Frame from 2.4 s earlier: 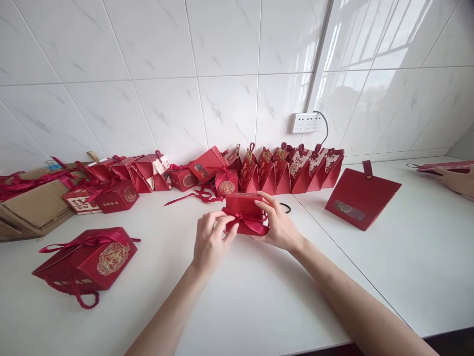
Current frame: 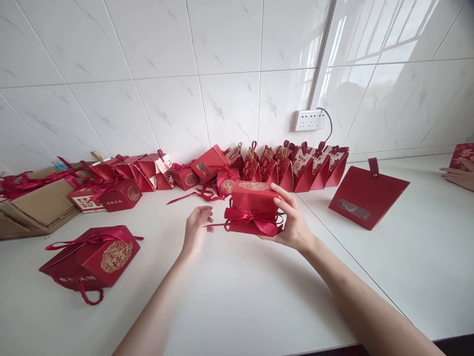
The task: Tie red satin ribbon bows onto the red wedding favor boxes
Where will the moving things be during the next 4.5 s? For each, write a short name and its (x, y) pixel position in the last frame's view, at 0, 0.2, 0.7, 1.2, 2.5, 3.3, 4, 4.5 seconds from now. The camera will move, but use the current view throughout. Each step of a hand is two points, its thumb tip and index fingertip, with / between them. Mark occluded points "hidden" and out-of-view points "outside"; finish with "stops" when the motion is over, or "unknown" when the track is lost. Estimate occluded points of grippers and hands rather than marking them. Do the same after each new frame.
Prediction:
red favor box with satin bow and rope handle: (253, 208) (249, 211) (247, 215) (246, 224) (247, 226) (246, 225) (285, 188) (278, 196)
left hand: (214, 211)/(216, 213) (219, 213)/(220, 210) (252, 248)/(256, 247) (254, 253)/(261, 252) (253, 256)/(262, 255) (252, 256)/(260, 255) (248, 252)/(256, 260) (246, 249)/(255, 258)
right hand: (255, 230)/(274, 199) (254, 234)/(271, 203) (249, 238)/(267, 206) (246, 247)/(273, 204) (246, 248)/(271, 204) (247, 247)/(269, 205) (285, 191)/(273, 187) (285, 189)/(267, 194)

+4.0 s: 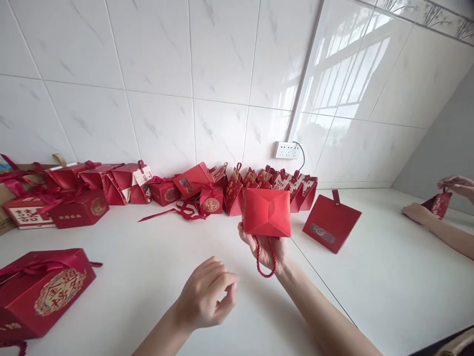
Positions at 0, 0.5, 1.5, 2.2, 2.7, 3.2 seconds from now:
red favor box with satin bow and rope handle: (267, 213) (260, 220) (233, 232) (241, 234) (228, 236) (230, 236)
left hand: (228, 280)/(237, 290) (227, 278)/(235, 288) outside (250, 315)/(242, 340) (272, 321)/(270, 280) (272, 347)/(269, 352)
right hand: (266, 215)/(255, 211) (267, 214)/(250, 218) (247, 226)/(225, 231) (255, 224)/(236, 229) (247, 228)/(226, 234) (245, 230)/(224, 232)

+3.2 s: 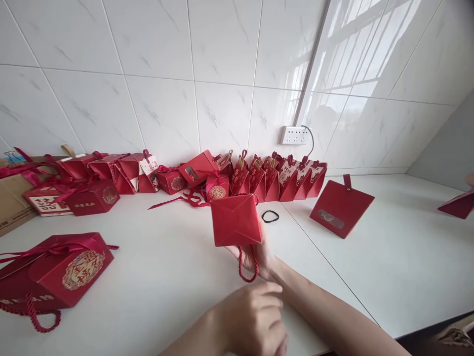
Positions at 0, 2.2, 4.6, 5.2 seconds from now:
red favor box with satin bow and rope handle: (236, 221) outside hidden hidden
red hexagonal favor box with gold emblem and bow: (58, 271) (58, 271) (58, 271) (120, 248)

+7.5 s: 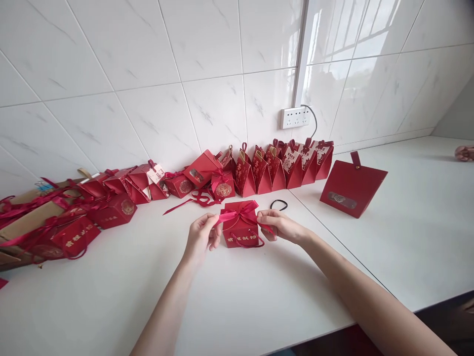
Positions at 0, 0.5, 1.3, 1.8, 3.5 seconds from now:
red hexagonal favor box with gold emblem and bow: (241, 224) (236, 220) (234, 223) (230, 217) (234, 214)
left hand: (222, 216)/(217, 228) (240, 228)/(237, 240) (236, 233)/(231, 244) (233, 230)/(228, 241) (232, 204)/(236, 204)
right hand: (256, 219)/(266, 226) (254, 220)/(254, 231) (244, 233)/(251, 245) (243, 234)/(248, 241) (254, 205)/(253, 201)

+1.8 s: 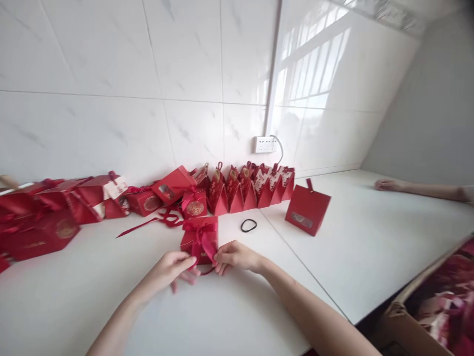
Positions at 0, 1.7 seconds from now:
left hand: (201, 256)/(195, 268) (202, 226)/(208, 226)
right hand: (211, 260)/(216, 268) (225, 227)/(225, 223)

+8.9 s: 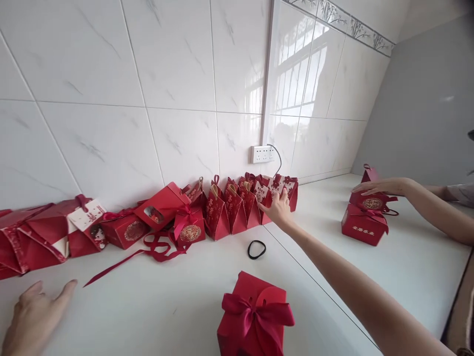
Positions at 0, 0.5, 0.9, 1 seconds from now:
right hand: (257, 202)/(272, 195) (268, 203)/(274, 200) (272, 200)/(279, 196) (274, 193)/(279, 190)

